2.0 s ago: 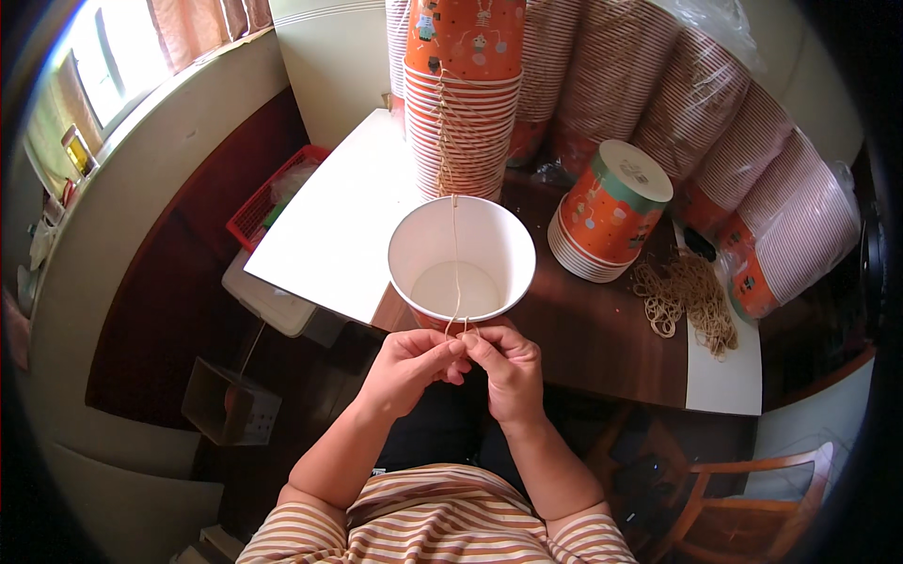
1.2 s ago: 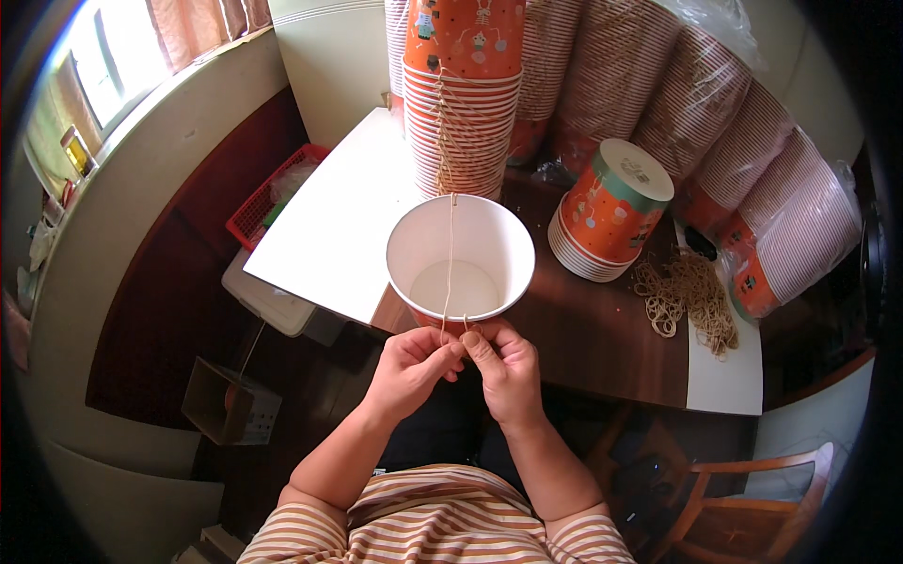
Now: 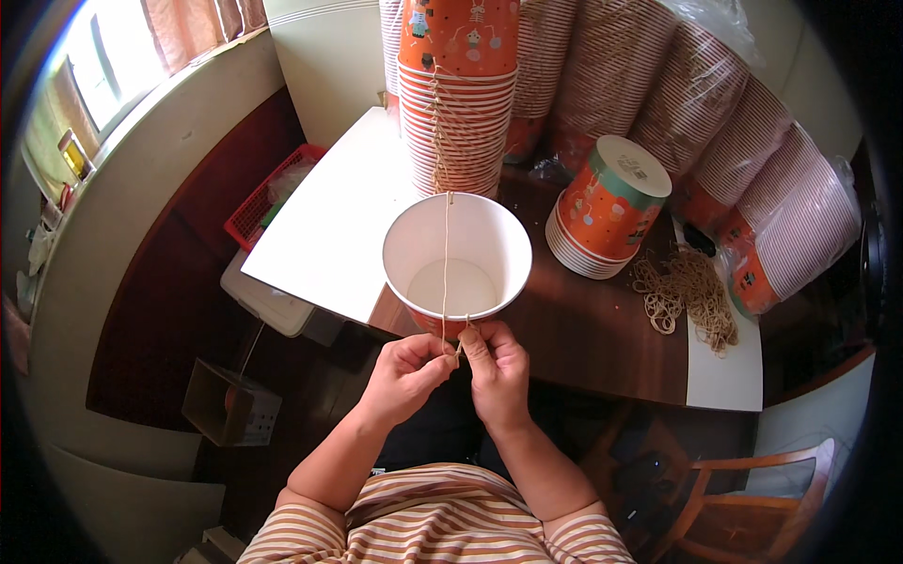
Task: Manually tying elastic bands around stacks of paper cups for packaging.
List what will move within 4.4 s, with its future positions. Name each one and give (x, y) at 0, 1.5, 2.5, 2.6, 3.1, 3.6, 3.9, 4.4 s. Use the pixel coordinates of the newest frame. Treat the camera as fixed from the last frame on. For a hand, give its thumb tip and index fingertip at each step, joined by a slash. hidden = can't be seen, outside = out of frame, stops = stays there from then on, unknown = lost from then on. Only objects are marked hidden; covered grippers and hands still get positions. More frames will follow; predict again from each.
orange paper bucket: (457, 264) (476, 256) stops
tan string: (446, 285) (444, 289) (457, 275) (459, 274) (464, 276) stops
left hand: (451, 357)/(454, 361) (445, 355)/(438, 364) (451, 338)/(458, 338) (452, 336)/(460, 336) (465, 346)/(466, 343) (467, 347)/(470, 346) (469, 348)/(470, 350) (467, 362)/(470, 352)
right hand: (467, 330)/(463, 336) (467, 353)/(469, 345) (512, 335)/(524, 326) (503, 333)/(510, 330) (481, 324)/(471, 322) (483, 315)/(473, 322) (482, 311)/(471, 324) (502, 321)/(502, 327)

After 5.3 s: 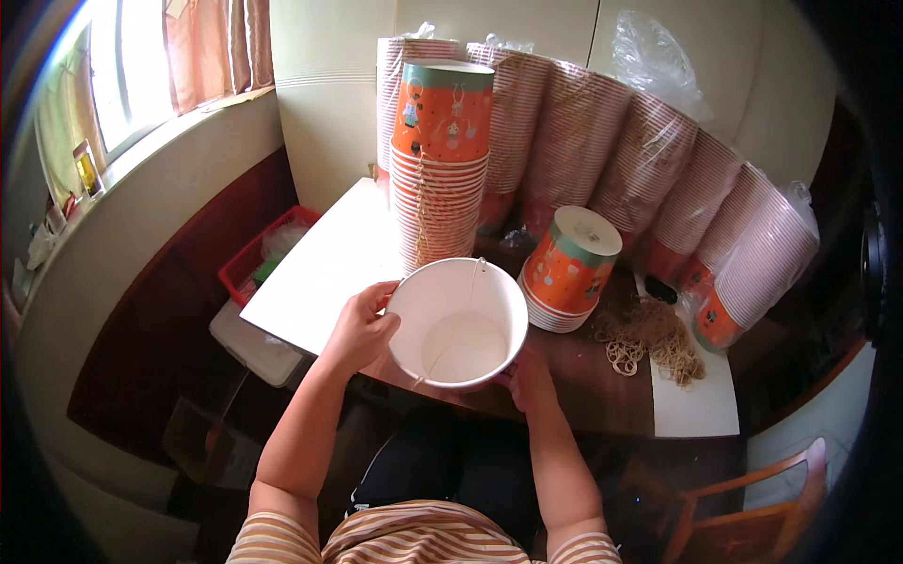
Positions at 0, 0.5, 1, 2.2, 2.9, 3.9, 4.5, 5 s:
orange paper bucket: (457, 324) (477, 358) (505, 321) (498, 334) (527, 339) (520, 348) (570, 217) (476, 52)
tan string: (451, 331) (472, 363) (500, 402) hidden hidden hidden hidden hidden
left hand: (397, 316)/(402, 289) (452, 376)/(456, 329) (483, 437)/(491, 417) (461, 345)/(469, 339) (466, 315)/(480, 307) (464, 347)/(475, 335) (415, 266)/(433, 214) (389, 196)/(383, 170)
right hand: (516, 336)/(500, 334) (543, 374)/(543, 367) (543, 385)/(555, 384) (522, 398)/(534, 391) (558, 380)/(540, 362) (550, 384)/(533, 365) (630, 273)/(629, 253) (550, 49)/(546, 41)

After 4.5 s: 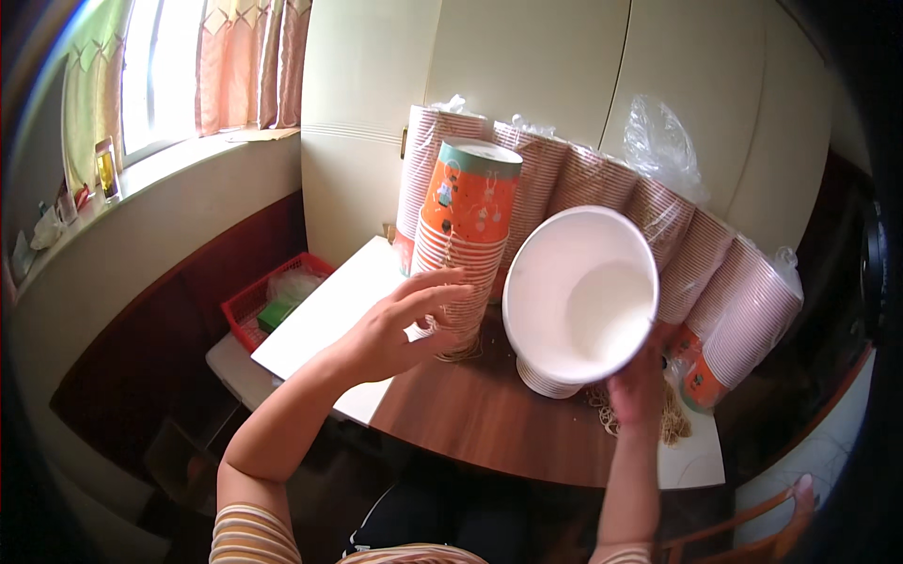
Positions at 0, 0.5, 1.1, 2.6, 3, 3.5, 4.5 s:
orange paper bucket: (581, 296) (514, 138) (473, 180) stops
orange paper bucket: (576, 330) (576, 330) (576, 330) (576, 330) (576, 330) (568, 328) (676, 264)
left hand: (451, 338)/(474, 295) (419, 265)/(415, 238) (446, 257)/(428, 223) (458, 359)/(456, 328) (455, 376)/(458, 344) (490, 405)/(496, 380) (542, 370)/(527, 343)
right hand: (631, 346)/(631, 328) (579, 140)/(575, 133) (494, 147)/(510, 146) (512, 250)/(518, 237) (510, 262)/(515, 256) (585, 329)/(599, 314) (713, 314)/(713, 310)

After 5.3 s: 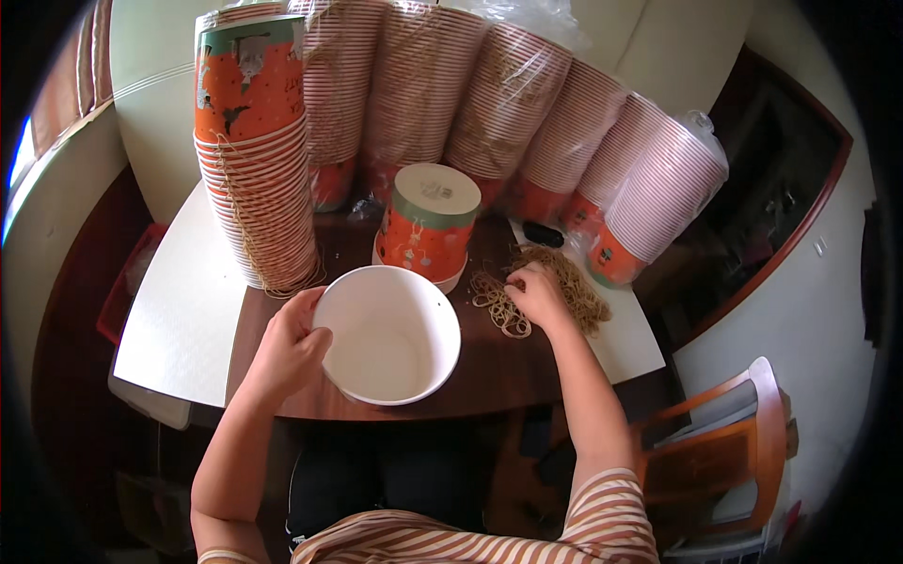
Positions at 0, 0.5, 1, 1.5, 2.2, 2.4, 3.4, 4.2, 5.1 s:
tan string: hidden (522, 259) (566, 195) (566, 216) (564, 219) (517, 275) (445, 465) (406, 505) (394, 497)
left hand: (324, 330)/(328, 291) (316, 338)/(300, 297) (310, 341)/(302, 297) (307, 344)/(299, 298) (320, 354)/(320, 316) (391, 380)/(397, 347) (363, 484)/(373, 495) (384, 474)/(400, 494) (385, 489)/(387, 491)
right hand: (509, 288)/(514, 284) (531, 246)/(534, 246) (606, 135)/(607, 145) (596, 178)/(598, 184) (602, 169)/(597, 175) (580, 238)/(574, 247) (569, 411)/(567, 423) (395, 487)/(389, 475) (398, 489)/(395, 482)

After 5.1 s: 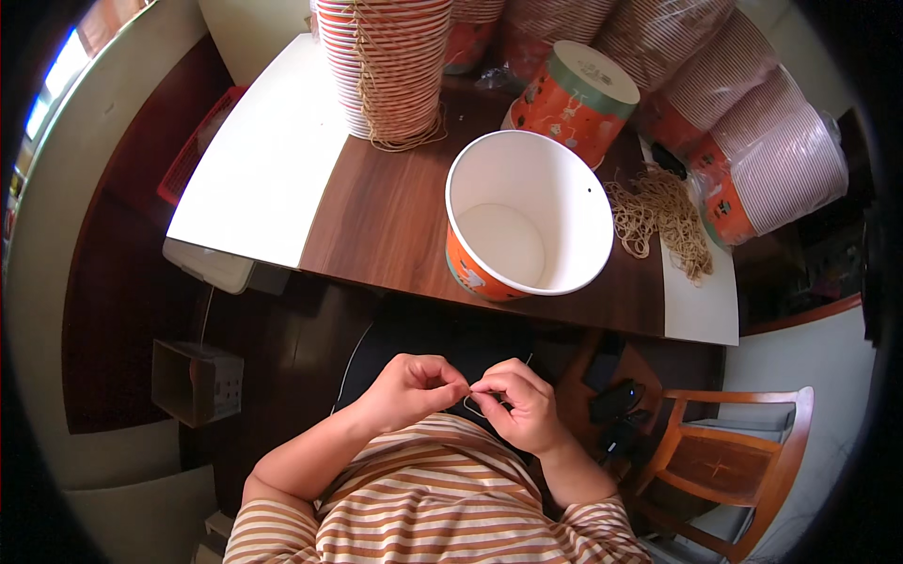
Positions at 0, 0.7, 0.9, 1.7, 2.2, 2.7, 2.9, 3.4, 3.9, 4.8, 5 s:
tan string: (471, 400) (475, 398) (486, 396) (598, 407) (594, 320) (452, 248) (451, 246) (449, 246) (448, 249) (449, 245) (452, 243)
left hand: (463, 389)/(463, 392) (465, 400)/(467, 397) (473, 400)/(478, 396) (563, 378)/(573, 367) (422, 267)/(425, 249) (427, 272)/(429, 246) stops
right hand: (478, 392)/(480, 384) (479, 398)/(486, 391) (489, 399)/(495, 391) (590, 364)/(596, 359) (474, 235)/(474, 234) (466, 242)/(466, 240) (462, 242)/(465, 240) (460, 242)/(459, 242) (457, 244)/(459, 245) (460, 235)/(465, 239) (464, 232)/(470, 241)

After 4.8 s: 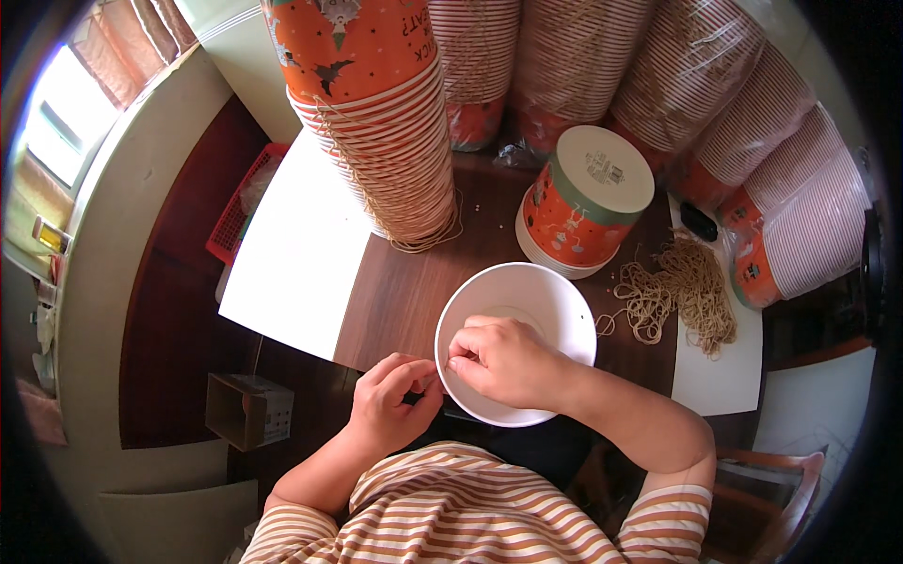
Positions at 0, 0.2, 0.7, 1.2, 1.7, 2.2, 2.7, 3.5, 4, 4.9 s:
tan string: (447, 367) (450, 365) (454, 382) (467, 399) (456, 369) (553, 411) (547, 412) (548, 410) (456, 416) (463, 392)
left hand: (437, 384)/(434, 367) (436, 383)/(434, 366) (448, 394)/(445, 370) (446, 408)/(454, 396) (434, 379)/(449, 367) (415, 375)/(421, 364) (425, 375)/(428, 365) (430, 373)/(430, 369) (419, 384)/(422, 385) (454, 426)/(451, 417)
right hand: (456, 360)/(462, 359) (460, 358)/(467, 360) (466, 382)/(469, 379) (471, 409)/(473, 395) (464, 376)/(466, 374) (466, 361)/(467, 363) (456, 365)/(460, 364) (453, 364)/(449, 359) (472, 462)/(462, 451) (459, 413)/(466, 410)

